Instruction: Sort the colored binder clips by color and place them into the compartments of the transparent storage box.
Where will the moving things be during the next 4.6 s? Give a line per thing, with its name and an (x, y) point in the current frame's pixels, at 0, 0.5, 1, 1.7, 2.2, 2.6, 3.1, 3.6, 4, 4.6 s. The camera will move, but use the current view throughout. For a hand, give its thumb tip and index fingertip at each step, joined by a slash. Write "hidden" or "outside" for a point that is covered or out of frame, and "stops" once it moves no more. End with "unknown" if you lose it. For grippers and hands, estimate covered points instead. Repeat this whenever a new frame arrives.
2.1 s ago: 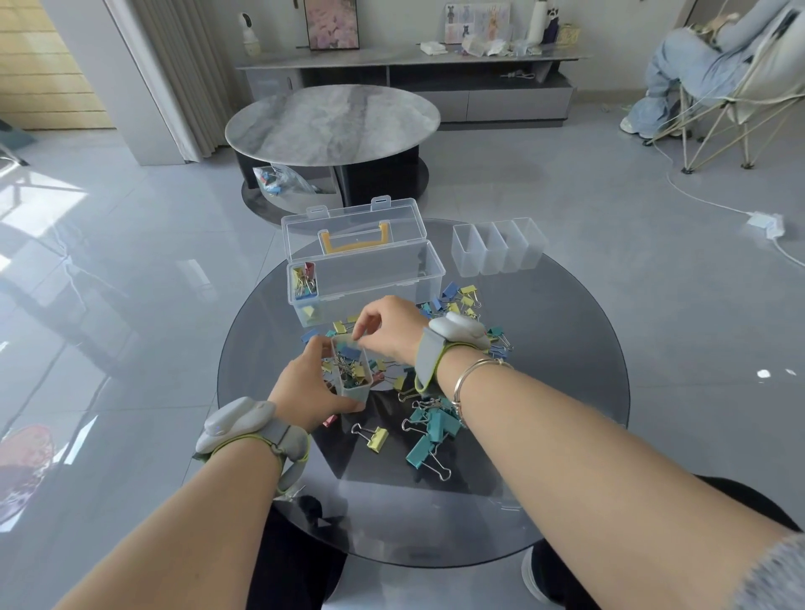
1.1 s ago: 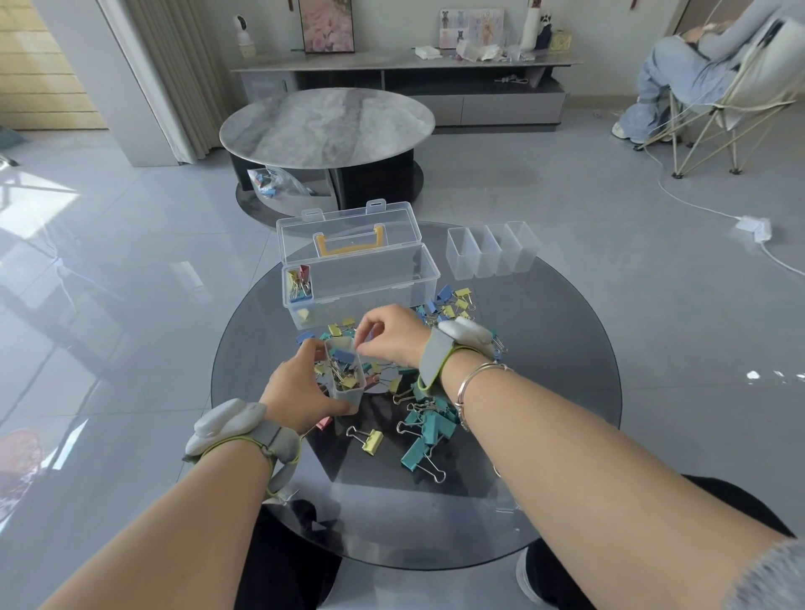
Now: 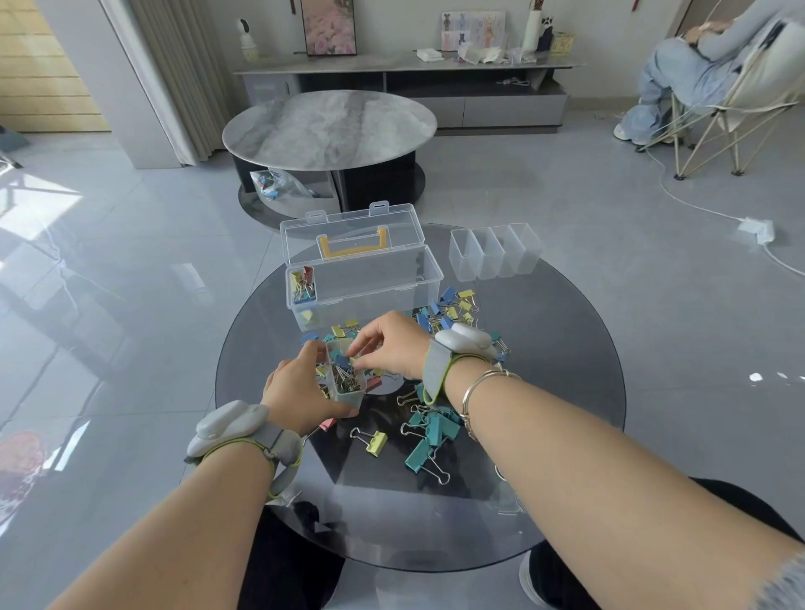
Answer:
small clear plastic compartment bin: (346, 381) (345, 380) (344, 380) (341, 378) (341, 380) (340, 381) (343, 380) (345, 378) (345, 370) (342, 281)
pink binder clip: (374, 381) (374, 381) (374, 381) (375, 374) (343, 349) (332, 335) (340, 350) (339, 351) (339, 346) (335, 257)
left hand: (363, 403)/(331, 349) (363, 402)/(330, 349) (364, 401)/(331, 350) (351, 407)/(325, 348) (351, 408)/(326, 351) (353, 407)/(325, 351) (356, 404)/(328, 349) (359, 404)/(331, 350) (357, 397)/(330, 342) (361, 302)/(326, 250)
right hand: (351, 362)/(348, 355) (345, 367)/(352, 363) (353, 361)/(355, 362) (377, 369)/(372, 355) (338, 352)/(342, 345) (332, 328)/(337, 335) (341, 328)/(357, 336) (344, 327)/(349, 338) (363, 329)/(353, 331) (357, 258)/(355, 271)

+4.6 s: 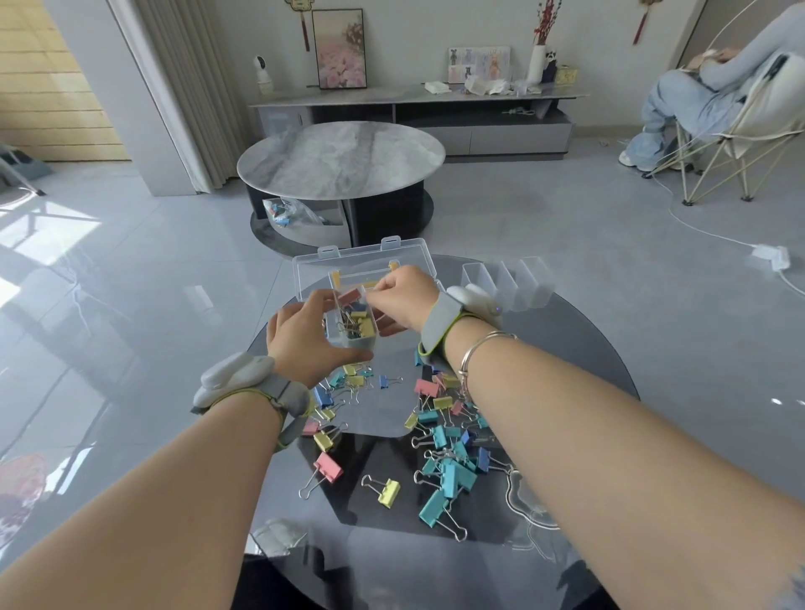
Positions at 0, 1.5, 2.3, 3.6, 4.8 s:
small clear plastic compartment bin: (355, 321) hidden (334, 322) stops
small clear plastic compartment bin: (478, 279) hidden (482, 270) (380, 417) (386, 437)
bunch of teal binder clips: (448, 484) (448, 484) (448, 484) (448, 484) (431, 439)
pink binder clip: (348, 298) hidden (333, 308) stops
left hand: (375, 345)/(340, 290) (408, 326)/(377, 263) (449, 335)/(421, 274) (391, 454)/(359, 384) (391, 475)/(371, 404)
right hand: (371, 299)/(368, 312) (427, 265)/(425, 274) (482, 285)/(486, 289) (435, 469)/(443, 392) (421, 451)/(431, 403)

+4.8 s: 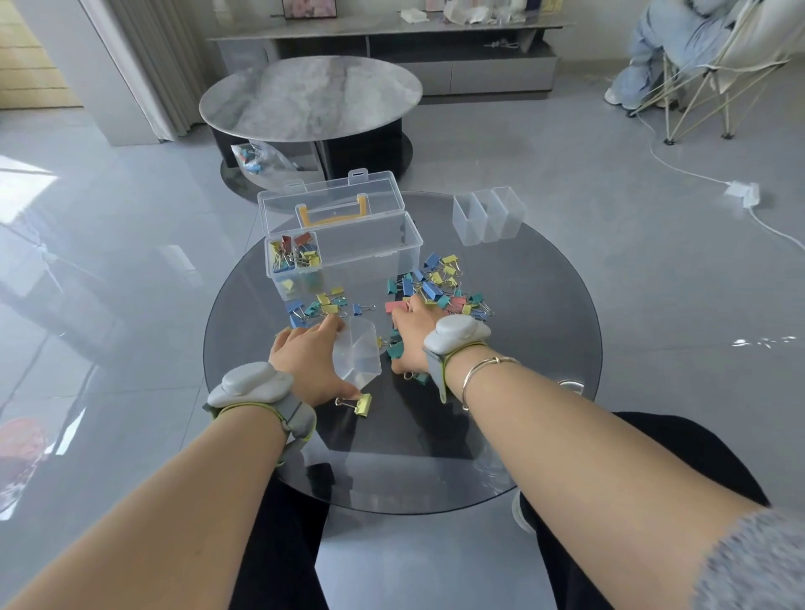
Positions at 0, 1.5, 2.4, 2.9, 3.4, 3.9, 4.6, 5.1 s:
bunch of teal binder clips: (402, 357) (380, 340) (370, 340) (370, 361) (367, 361) (367, 362) (363, 361) (362, 358)
pink binder clip: hidden hidden hidden (369, 315) (362, 323) (358, 331) stops
left hand: (364, 386)/(343, 325) (370, 388)/(345, 338) stops
right hand: (392, 365)/(401, 324) (364, 323)/(371, 315) (388, 316)/(376, 320) (372, 340)/(359, 344) (404, 317)/(375, 328) (370, 348)/(365, 346) (363, 337)/(367, 342) (381, 334)/(369, 324)

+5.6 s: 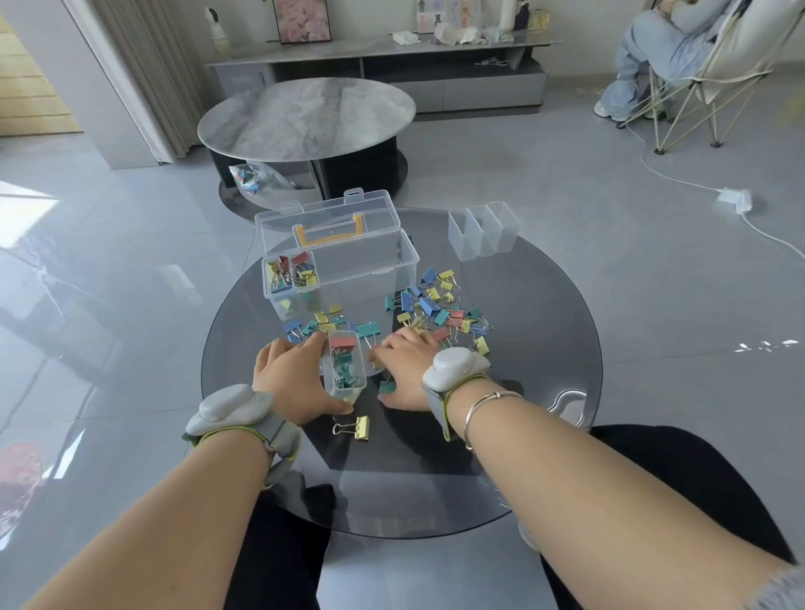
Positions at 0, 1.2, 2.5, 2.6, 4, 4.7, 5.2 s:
small clear plastic compartment bin: (345, 366) (349, 374) (359, 374) stops
bunch of teal binder clips: (345, 369) (348, 379) (359, 379) stops
pink binder clip: (342, 341) (347, 348) (358, 349) stops
yellow binder clip: hidden hidden hidden hidden (351, 369) (364, 378) (352, 343)
left hand: (356, 396)/(332, 342) (361, 408)/(336, 361) (365, 406)/(345, 354) (366, 409)/(344, 358) stops
right hand: (378, 391)/(372, 356) (350, 372)/(343, 373) (421, 340)/(421, 342) (403, 336)/(396, 335) (348, 365)/(351, 362) (370, 359)/(363, 363) (362, 342)/(359, 343)

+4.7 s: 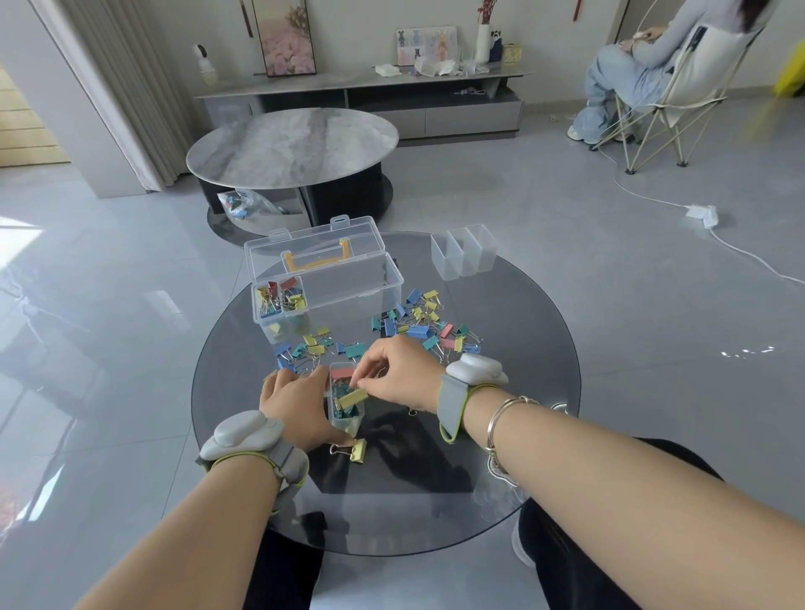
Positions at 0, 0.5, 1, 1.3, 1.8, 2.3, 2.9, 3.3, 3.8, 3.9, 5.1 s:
yellow binder clip: (352, 397) (340, 364) (348, 367) (354, 351) (353, 387) (351, 385) (349, 376) (348, 374) hidden hidden hidden
blue binder clip: (418, 331) (418, 331) (418, 331) (418, 331) (418, 331) (418, 331) (408, 340) (373, 336) (338, 352) (339, 355) (345, 355)
pink binder clip: hidden hidden hidden hidden hidden hidden hidden hidden hidden (368, 380) (354, 394)
right hand: (357, 378)/(351, 383) (349, 363)/(347, 364) (352, 357)/(350, 364) (359, 348)/(366, 355) (354, 372)/(364, 383) (349, 364)/(358, 365) (418, 353)/(415, 328) (370, 341)/(374, 344) (349, 359)/(349, 352) (359, 364)/(351, 350) (356, 383)/(357, 388)

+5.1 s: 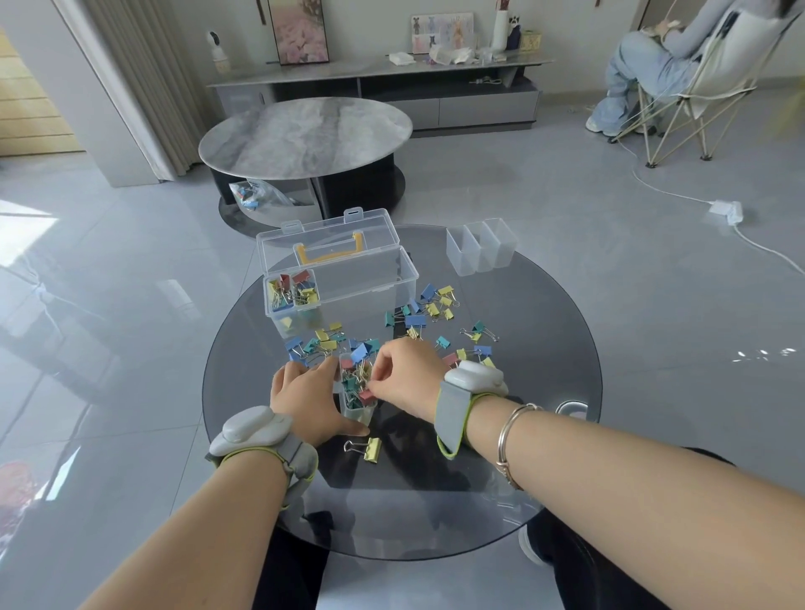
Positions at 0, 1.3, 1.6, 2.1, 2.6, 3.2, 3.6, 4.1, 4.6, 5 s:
small clear plastic compartment bin: (357, 391) (360, 389) (353, 370) (351, 326) (327, 253) (329, 292) (327, 290) stops
small clear plastic compartment bin: (462, 250) (462, 250) (462, 250) (462, 250) (462, 250) (462, 250) (462, 250) (458, 243) (441, 275) (382, 366)
bunch of teal binder clips: (353, 391) (355, 384) (349, 366) (348, 322) (321, 248) (327, 286) hidden hidden hidden hidden
pink binder clip: hidden (355, 361) (349, 344) (347, 304) (323, 233) (330, 274) (326, 276) (320, 278) (320, 278) hidden
blue binder clip: (358, 352) (367, 335) (405, 348) hidden hidden hidden hidden hidden hidden hidden
pink binder clip: (367, 392) (362, 400) (355, 381) (354, 334) (322, 250) (323, 286) (325, 288) (327, 291) (328, 294) hidden
left hand: (374, 417)/(342, 376) (376, 418)/(347, 368) (371, 396)/(338, 355) (374, 354)/(339, 317) (347, 278)/(318, 241) (348, 317)/(319, 243) (382, 302)/(354, 237) (430, 298)/(407, 235) (426, 333)/(389, 265) (424, 394)/(361, 334)
right hand: (370, 382)/(371, 387) (373, 334)/(372, 332) (412, 342)/(406, 349) (364, 302)/(375, 312) (341, 245)/(349, 248) (345, 282)/(347, 289) (403, 238)/(398, 245) (465, 256)/(459, 243) (451, 253)/(451, 259) (397, 356)/(397, 366)

